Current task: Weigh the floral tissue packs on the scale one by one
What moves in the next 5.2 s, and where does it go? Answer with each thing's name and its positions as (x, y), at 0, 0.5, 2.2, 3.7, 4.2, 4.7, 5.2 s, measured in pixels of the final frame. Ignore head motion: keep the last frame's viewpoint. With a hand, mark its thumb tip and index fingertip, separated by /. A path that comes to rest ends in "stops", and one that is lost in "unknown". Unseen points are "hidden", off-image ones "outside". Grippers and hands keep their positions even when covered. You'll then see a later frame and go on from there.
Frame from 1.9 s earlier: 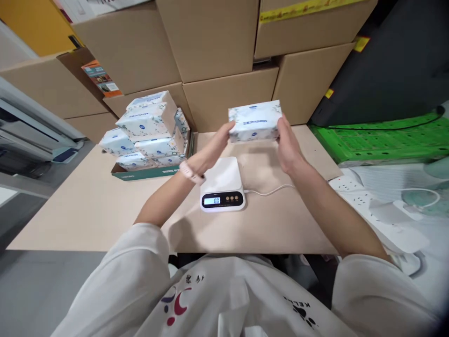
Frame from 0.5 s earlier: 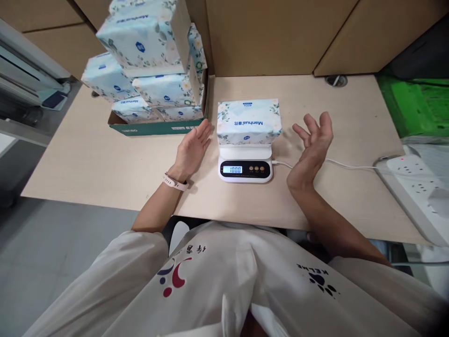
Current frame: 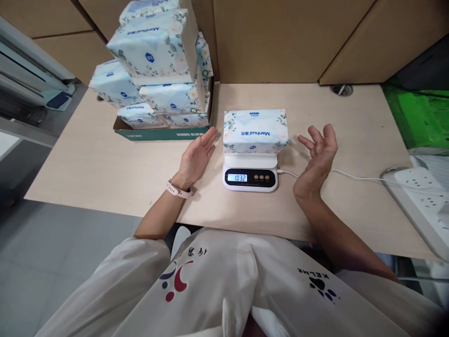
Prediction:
floral tissue pack: (255, 131) (255, 131) (233, 116) (131, 1) stops
floral tissue pack: (114, 83) (114, 83) (114, 83) (122, 89) (101, 86) (29, 84) (240, 127)
left hand: (202, 134)/(218, 126) (203, 135)/(222, 127) (203, 148)/(193, 95) (96, 77)/(105, 85) unknown
right hand: (330, 148)/(323, 120) (333, 152)/(318, 124) (254, 158)/(257, 117) (142, 86)/(133, 60) (114, 122)/(122, 90) (60, 139)/(78, 83) (276, 156)/(270, 120)

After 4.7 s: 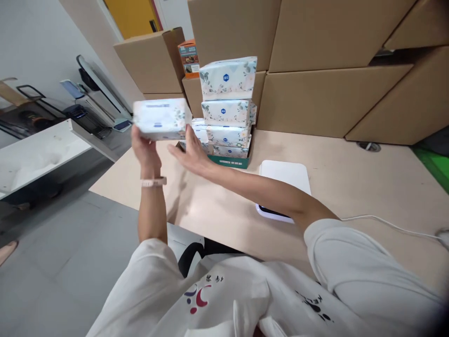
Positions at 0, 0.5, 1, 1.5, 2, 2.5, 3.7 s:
floral tissue pack: (161, 118) (289, 160) (292, 169) stops
left hand: (139, 121)/(150, 119) (262, 181)/(261, 152) (265, 175)/(257, 157) (242, 163)/(248, 158) (241, 162)/(249, 158) stops
right hand: (164, 149)/(181, 119) (323, 186)/(312, 159) (340, 187)/(332, 166) (396, 189)/(371, 171) (399, 190)/(362, 173) (396, 191)/(358, 174) (396, 189)/(357, 173)

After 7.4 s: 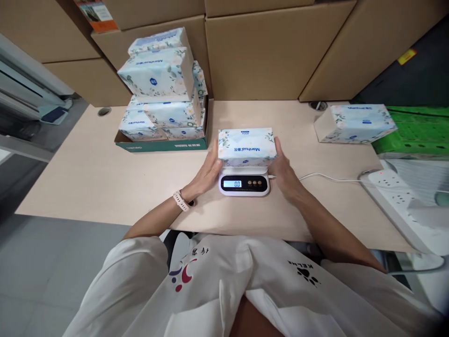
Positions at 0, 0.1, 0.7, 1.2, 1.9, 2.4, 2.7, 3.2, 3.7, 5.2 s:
floral tissue pack: (246, 147) (247, 147) (247, 147) (247, 147) (247, 147) (247, 147) (247, 147) (247, 147) (264, 137) (314, 116)
left hand: (220, 163)/(221, 137) (212, 160)/(211, 136) (199, 154)/(206, 135) stops
right hand: (277, 156)/(267, 138) (297, 152)/(290, 130) (324, 147)/(303, 132) (324, 147)/(297, 136) (317, 153)/(288, 138) (312, 153)/(281, 144) (313, 154)/(281, 145) (304, 155)/(277, 147) (287, 158)/(286, 130) unknown

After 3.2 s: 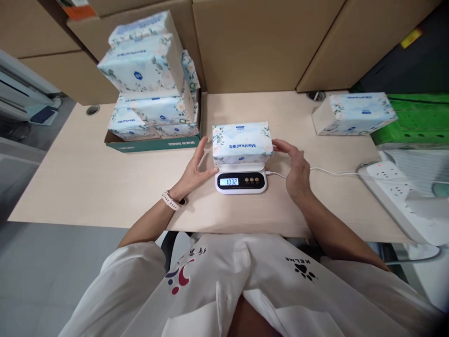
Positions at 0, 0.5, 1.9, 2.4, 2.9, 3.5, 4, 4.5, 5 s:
floral tissue pack: (242, 143) (259, 132) (311, 107) stops
floral tissue pack: (141, 67) (141, 67) (141, 67) (228, 98) (240, 141) stops
left hand: (218, 170)/(206, 134) (246, 158)/(222, 114) (31, 42)/(94, 42) (170, 105)/(206, 90) unknown
right hand: (300, 150)/(272, 141) (283, 153)/(282, 124) unknown

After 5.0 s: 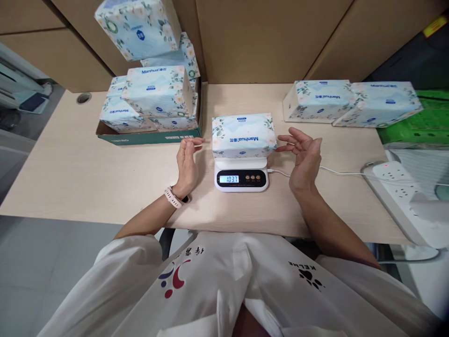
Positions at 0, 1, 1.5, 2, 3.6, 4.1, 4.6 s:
floral tissue pack: (244, 136) (244, 136) (248, 132) outside (424, 78) stops
floral tissue pack: (157, 91) (157, 91) (157, 91) (157, 91) (241, 135) stops
left hand: (190, 138)/(201, 145) (190, 141)/(201, 145) (210, 144)/(223, 119) (436, 58)/(404, 36) (223, 147)/(227, 120) (190, 144)/(203, 123) (192, 144)/(206, 126)
right hand: (323, 136)/(287, 130) (317, 138)/(282, 131) (283, 147)/(273, 121) outside unknown

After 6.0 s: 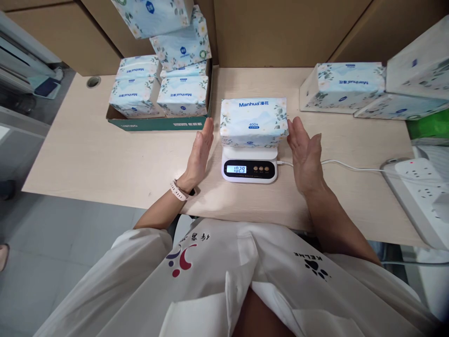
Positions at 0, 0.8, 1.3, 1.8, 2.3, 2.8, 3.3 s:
floral tissue pack: (253, 122) (253, 122) (306, 78) (367, 55) (369, 58) stops
floral tissue pack: (182, 95) (182, 95) (182, 95) (182, 95) (182, 95) (166, 93) (241, 122)
right hand: (318, 134)/(289, 113) (305, 129)/(292, 113) (351, 87)/(327, 73) (399, 40)/(418, 12) (204, 84)/(199, 69) (177, 81)/(187, 66) unknown

